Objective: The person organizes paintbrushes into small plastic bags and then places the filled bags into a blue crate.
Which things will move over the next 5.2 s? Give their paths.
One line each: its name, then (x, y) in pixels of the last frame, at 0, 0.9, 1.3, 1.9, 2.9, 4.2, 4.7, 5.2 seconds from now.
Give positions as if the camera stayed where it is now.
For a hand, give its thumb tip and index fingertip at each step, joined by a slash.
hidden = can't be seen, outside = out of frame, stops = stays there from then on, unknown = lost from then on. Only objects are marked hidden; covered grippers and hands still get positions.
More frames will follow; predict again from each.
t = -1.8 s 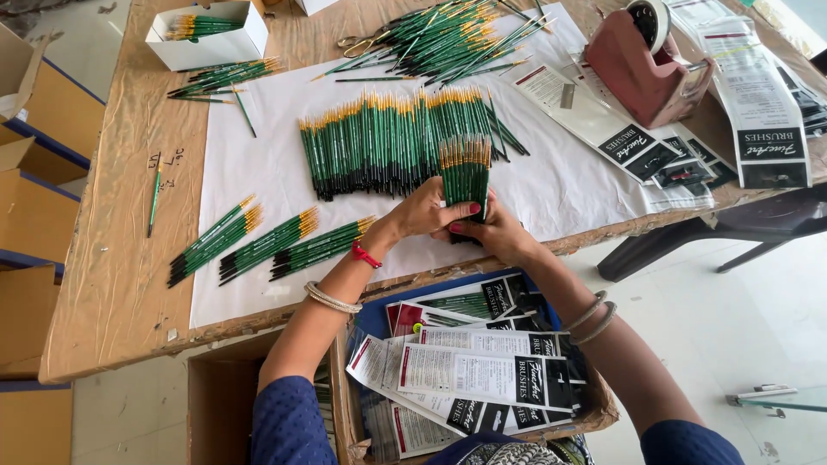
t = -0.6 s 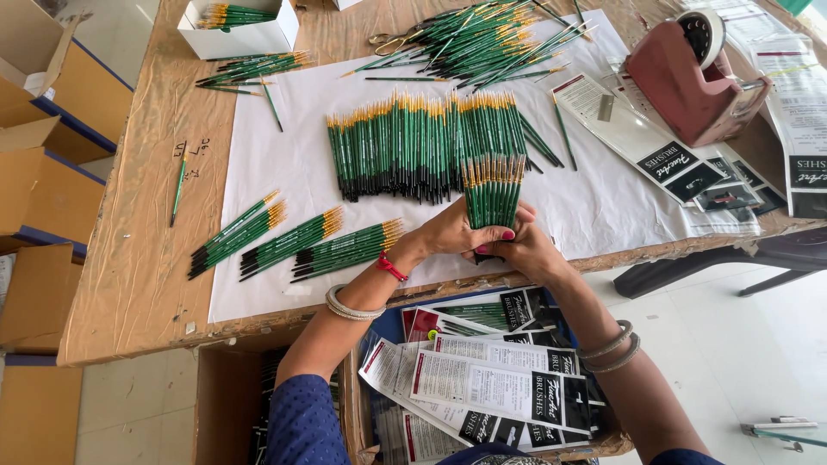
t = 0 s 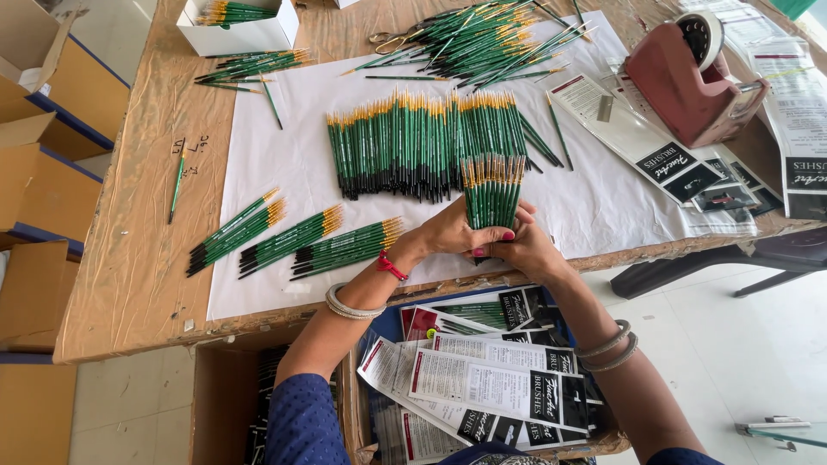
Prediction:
bunch of green paintbrushes: (492, 203) (496, 205) (496, 207) (502, 201) (496, 201) (488, 201) (476, 226) (442, 225)
left hand: (510, 236)/(522, 224) (510, 239)/(524, 219) (510, 242)/(519, 221) (490, 193)/(498, 176) (459, 160)/(469, 171) (500, 193)/(505, 195) (485, 235)/(476, 231) (480, 233)/(444, 211)
right hand: (479, 248)/(479, 233) (482, 249)/(480, 248) (483, 246)/(478, 234) (480, 238)/(467, 228) (482, 235)/(468, 218) (482, 239)/(466, 223) (525, 193)/(510, 198) (546, 142)/(543, 141)

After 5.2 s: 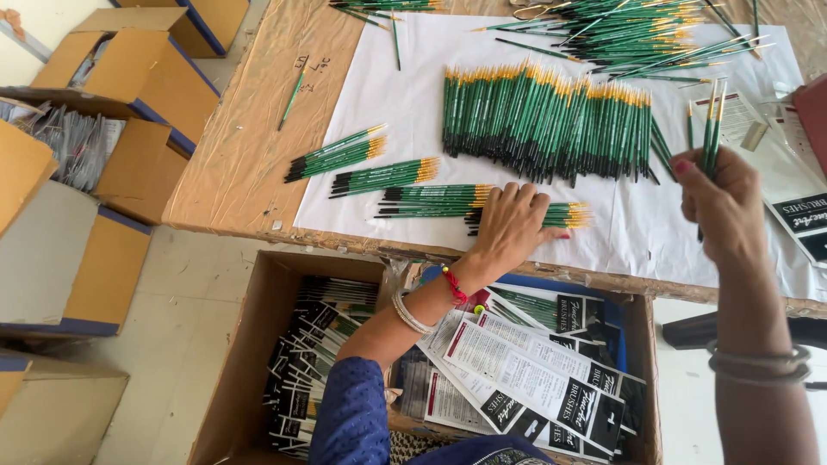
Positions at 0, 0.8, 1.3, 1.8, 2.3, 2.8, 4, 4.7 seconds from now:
bunch of green paintbrushes: (527, 218) (522, 218) (526, 214) (516, 205) (501, 200) stops
bunch of green paintbrushes: hidden (639, 155) (712, 136) (657, 197) (585, 186) (574, 191) (573, 191) (581, 193)
left hand: (570, 236)/(538, 204) (555, 236)/(539, 210) (564, 229)/(546, 205) (569, 216)/(562, 185) (588, 210)/(596, 203) (590, 234)/(595, 215) (590, 229)/(604, 210) (549, 162)/(561, 163)
right hand: (682, 162)/(678, 161) (625, 140)/(656, 137) (700, 131)/(717, 136) (618, 212)/(606, 222) (560, 218)/(550, 219) (543, 236)/(555, 203) (544, 235)/(545, 216) (547, 226)/(533, 212)

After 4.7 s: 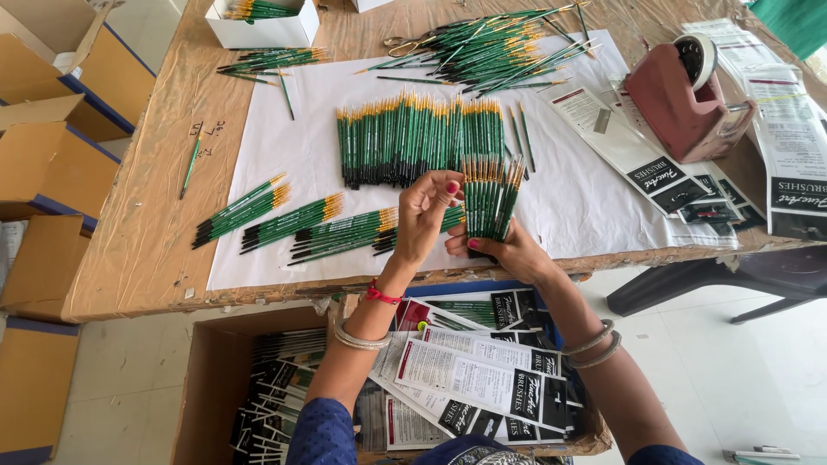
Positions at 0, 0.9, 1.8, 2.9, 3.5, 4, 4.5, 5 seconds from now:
bunch of green paintbrushes: (490, 204) (491, 206) (478, 204) (460, 206) (445, 213) (536, 208) (531, 192) (525, 180)
bunch of green paintbrushes: hidden hidden hidden hidden hidden hidden (513, 130) (571, 58)
left hand: (450, 185)/(463, 182) (481, 189)/(475, 191) (489, 189)/(481, 192) (480, 181)/(481, 198) (461, 209)/(456, 222) (561, 227)/(531, 205) (542, 208)/(529, 195) (534, 195)/(522, 176)
right hand: (469, 240)/(454, 230) (470, 243)/(458, 227) (467, 243)/(461, 235) (475, 247)/(460, 229) (549, 178)/(532, 175) (543, 123)/(558, 132) (498, 124)/(511, 115) (563, 70)/(578, 65)

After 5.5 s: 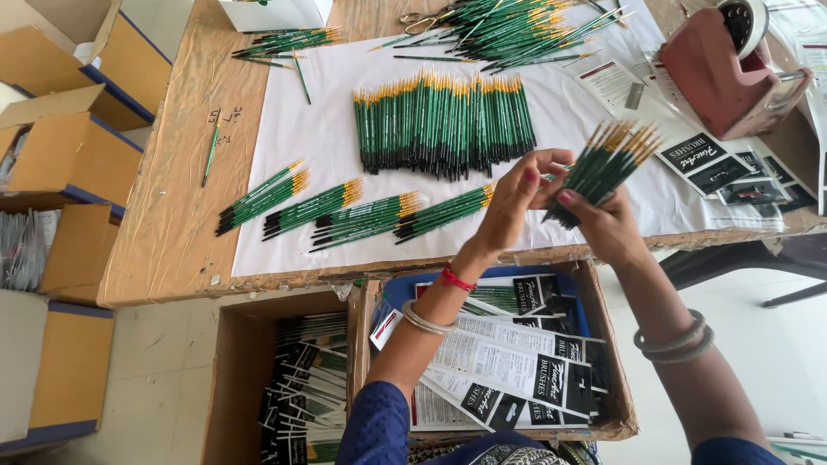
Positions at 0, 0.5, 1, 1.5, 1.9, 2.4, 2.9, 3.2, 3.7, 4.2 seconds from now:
bunch of green paintbrushes: (556, 183) (569, 199) stops
bunch of green paintbrushes: (597, 174) (522, 191) (519, 190) (520, 193) (519, 193) (523, 199) (524, 203) (527, 229) (532, 203) (529, 201)
single green paintbrush: hidden hidden hidden hidden hidden (443, 106) (443, 129) hidden hidden hidden
left hand: (531, 172)/(555, 151) (544, 227)/(547, 210) (539, 223)/(550, 205) (504, 190)/(500, 184) (510, 197)/(506, 192) (441, 96)/(447, 99) (425, 131)/(438, 134) (455, 200)/(460, 192) (510, 28)/(516, 26) (539, 224)/(557, 210)
right hand: (554, 191)/(542, 186) (506, 234)/(510, 207) (503, 234)/(501, 212) (498, 233)/(488, 225) (498, 233)/(490, 228) (498, 238)/(488, 230) (500, 243)/(489, 233) (502, 262)/(492, 257) (502, 242)/(491, 243) (503, 236)/(495, 230)

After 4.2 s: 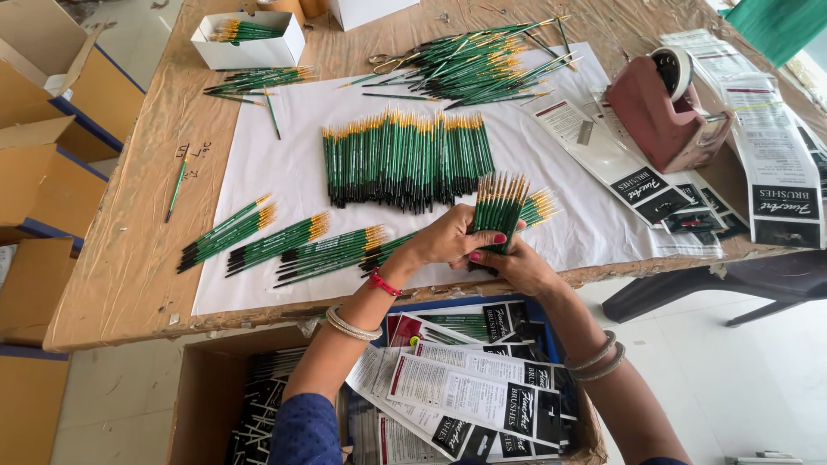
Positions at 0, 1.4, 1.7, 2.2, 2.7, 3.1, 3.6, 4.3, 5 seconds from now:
bunch of green paintbrushes: (496, 220) (495, 218) (497, 222) (484, 249) (501, 218) (489, 215) (491, 221) (485, 220) (465, 225)
left hand: (504, 241)/(521, 228) (480, 213)/(473, 207) (465, 184)/(464, 183) (450, 202)/(458, 204) (468, 145)/(478, 143) (482, 206)/(479, 202) (478, 195)/(473, 195) (479, 196)/(488, 204) (487, 218)/(475, 245)
right hand: (474, 253)/(466, 248) (474, 256)/(462, 248) (474, 258)/(463, 247) (468, 277)/(459, 278) (477, 248)/(465, 247) (468, 250)/(457, 244) (469, 252)/(459, 243) (475, 256)/(459, 242) (467, 269)/(458, 239)

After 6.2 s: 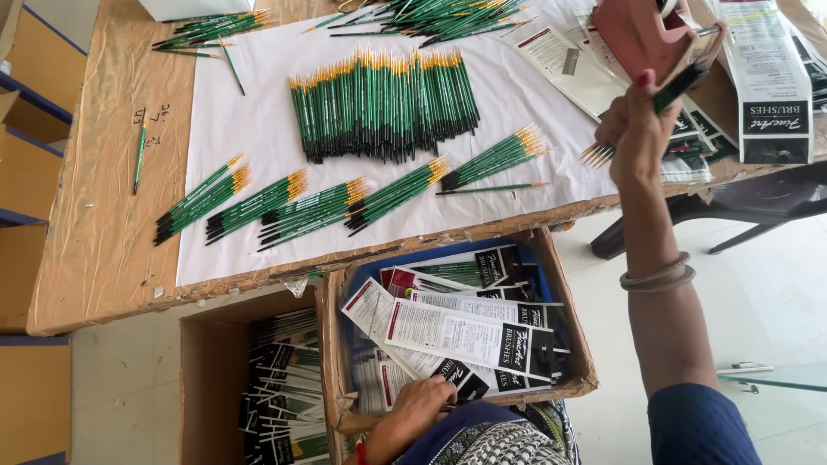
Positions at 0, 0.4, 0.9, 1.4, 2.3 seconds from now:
bunch of green paintbrushes: (653, 106) (659, 191) (602, 278) (643, 132) (617, 110)
single green paintbrush: (492, 189) (492, 189) (520, 165) hidden hidden
left hand: (446, 415)/(449, 404) (460, 387)/(462, 384) (474, 185)/(471, 172) (489, 181)/(473, 176) (448, 161)/(444, 163)
right hand: (641, 74)/(637, 121) (680, 158)/(654, 216) (618, 237)/(610, 279) (640, 107)/(627, 150) (590, 90)/(589, 134)

